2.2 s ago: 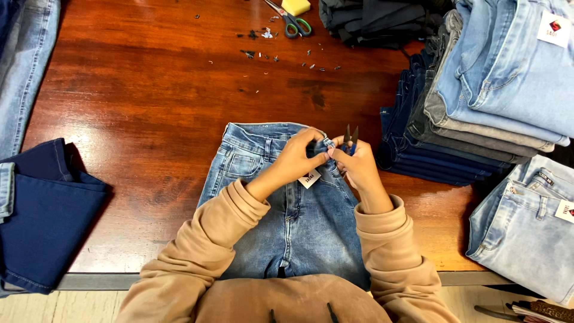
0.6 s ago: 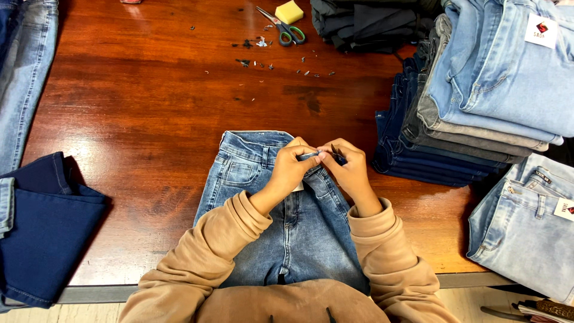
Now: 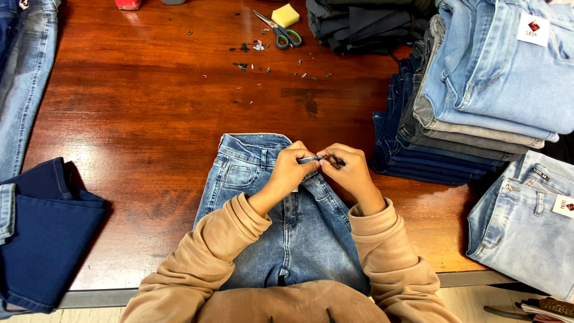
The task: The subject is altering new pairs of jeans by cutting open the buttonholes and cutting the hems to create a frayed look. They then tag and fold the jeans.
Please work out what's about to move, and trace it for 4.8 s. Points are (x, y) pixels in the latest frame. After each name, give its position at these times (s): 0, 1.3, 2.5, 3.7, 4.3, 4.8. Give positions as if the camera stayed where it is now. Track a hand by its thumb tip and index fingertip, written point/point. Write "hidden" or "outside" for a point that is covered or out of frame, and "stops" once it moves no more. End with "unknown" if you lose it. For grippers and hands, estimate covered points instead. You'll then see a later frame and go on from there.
right hand: (322, 160)/(322, 157) (322, 154)/(313, 142) (320, 152)/(313, 153) (320, 153)/(313, 155) stops

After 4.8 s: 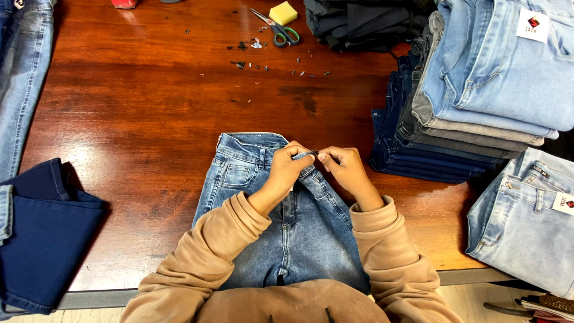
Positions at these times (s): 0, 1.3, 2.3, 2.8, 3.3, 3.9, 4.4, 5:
dark thread snips with string loop: (325, 155) (325, 156) (325, 156) (325, 156) (324, 158) (337, 149) (326, 155) (330, 160)
right hand: (320, 154)/(315, 157) (321, 154)/(316, 158) (318, 155)/(314, 158) (318, 157)/(313, 157) (315, 156)/(314, 154) (322, 150)/(321, 141) (316, 151)/(316, 155) (315, 160)/(319, 162)

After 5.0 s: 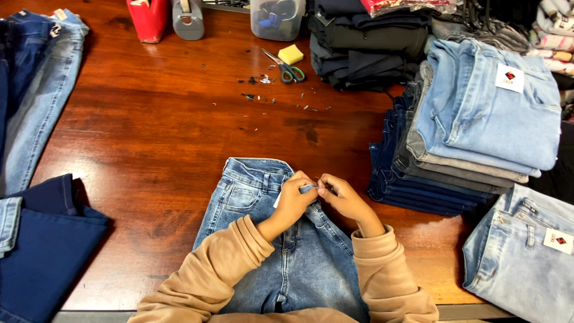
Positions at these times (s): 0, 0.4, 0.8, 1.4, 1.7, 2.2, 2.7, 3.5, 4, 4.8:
right hand: (316, 188)/(320, 190) (313, 187)/(316, 186) (324, 180)/(323, 173) (323, 183)/(314, 175) (321, 183)/(314, 177) (319, 183)/(314, 180) (318, 183)/(316, 183) (322, 180)/(320, 180) (313, 184)/(314, 182) (321, 194)/(321, 184)

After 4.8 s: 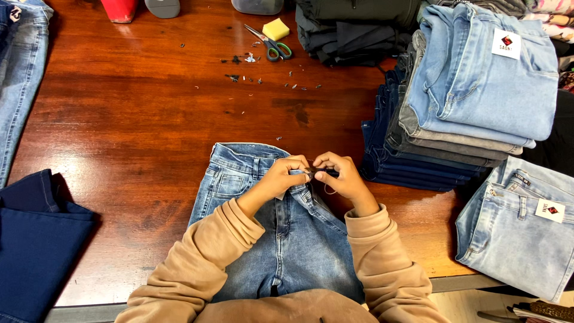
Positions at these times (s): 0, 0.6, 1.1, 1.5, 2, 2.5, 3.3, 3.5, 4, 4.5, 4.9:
dark thread snips with string loop: (325, 171) (338, 165) (322, 166) (321, 166) (322, 166) (322, 167) (330, 161) (328, 162) (336, 157) (336, 155) (330, 161)
left hand: (310, 179)/(309, 180) (309, 179)/(308, 182) (307, 163)/(308, 163) (308, 163)/(308, 162) (310, 164)/(308, 163) (311, 168)/(309, 167) (306, 168)/(304, 167) (305, 166)/(303, 165) (306, 166)/(305, 167) (307, 168)/(306, 167) (304, 164)/(304, 165)
right hand: (313, 174)/(312, 164) (323, 162)/(326, 161) (312, 163)/(319, 161) (310, 162)/(318, 162) (312, 161)/(321, 160) (305, 165)/(307, 163) (318, 155)/(317, 159) (314, 157)/(313, 161) (324, 151)/(320, 159) (324, 150)/(319, 157) (315, 158)/(314, 155)

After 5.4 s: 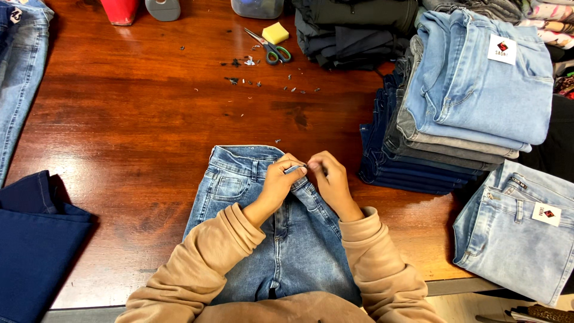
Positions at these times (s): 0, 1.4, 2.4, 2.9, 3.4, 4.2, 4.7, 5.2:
medium-blue faded jeans: (274, 229) (278, 229) (276, 228) (273, 230) (262, 234) (265, 244) stops
dark thread snips with string loop: (324, 170) (334, 160) (331, 155) (296, 147) (291, 135) (292, 204) (282, 196) (291, 200)
left hand: (307, 169)/(307, 170) (296, 171)/(295, 171) (301, 172)/(300, 173) (271, 206)/(274, 204) (241, 242)/(253, 241) (243, 250)/(245, 253) stops
right hand: (311, 160)/(307, 162) (316, 159)/(317, 151) (333, 154)/(321, 148) (288, 148)/(291, 153) (278, 132)/(282, 139) (269, 207)/(270, 209) (271, 199)/(268, 196) (281, 192)/(277, 196)

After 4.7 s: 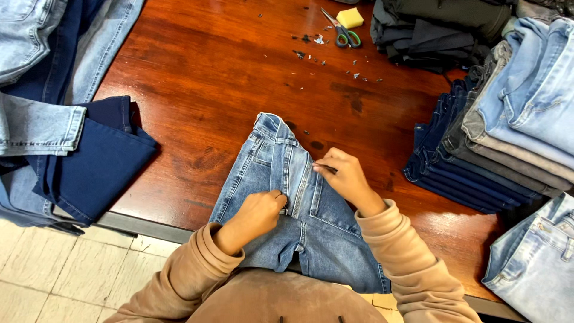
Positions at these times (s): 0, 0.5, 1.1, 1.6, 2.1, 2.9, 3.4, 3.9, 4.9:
medium-blue faded jeans: (298, 211) (296, 210) (300, 209) (272, 225) (281, 217) (280, 218) (282, 218) stops
dark thread snips with string loop: (326, 168) (337, 171) (357, 137) (279, 185) (293, 162) (299, 170) (298, 167) (307, 148) (305, 162)
left hand: (273, 210)/(277, 208) (274, 212)/(279, 208) (310, 134)/(306, 128) (263, 174)/(268, 168) (256, 169)/(261, 160) (275, 177)/(275, 176) (285, 167)/(281, 170) (278, 165)/(277, 169) (279, 162)/(284, 166)
right hand: (315, 168)/(314, 164) (329, 161)/(325, 164) (338, 131)/(338, 124) (268, 181)/(268, 174) (280, 165)/(276, 168) (285, 164)/(281, 162) (276, 168)/(276, 160) (295, 152)/(292, 148) (295, 151)/(287, 161)

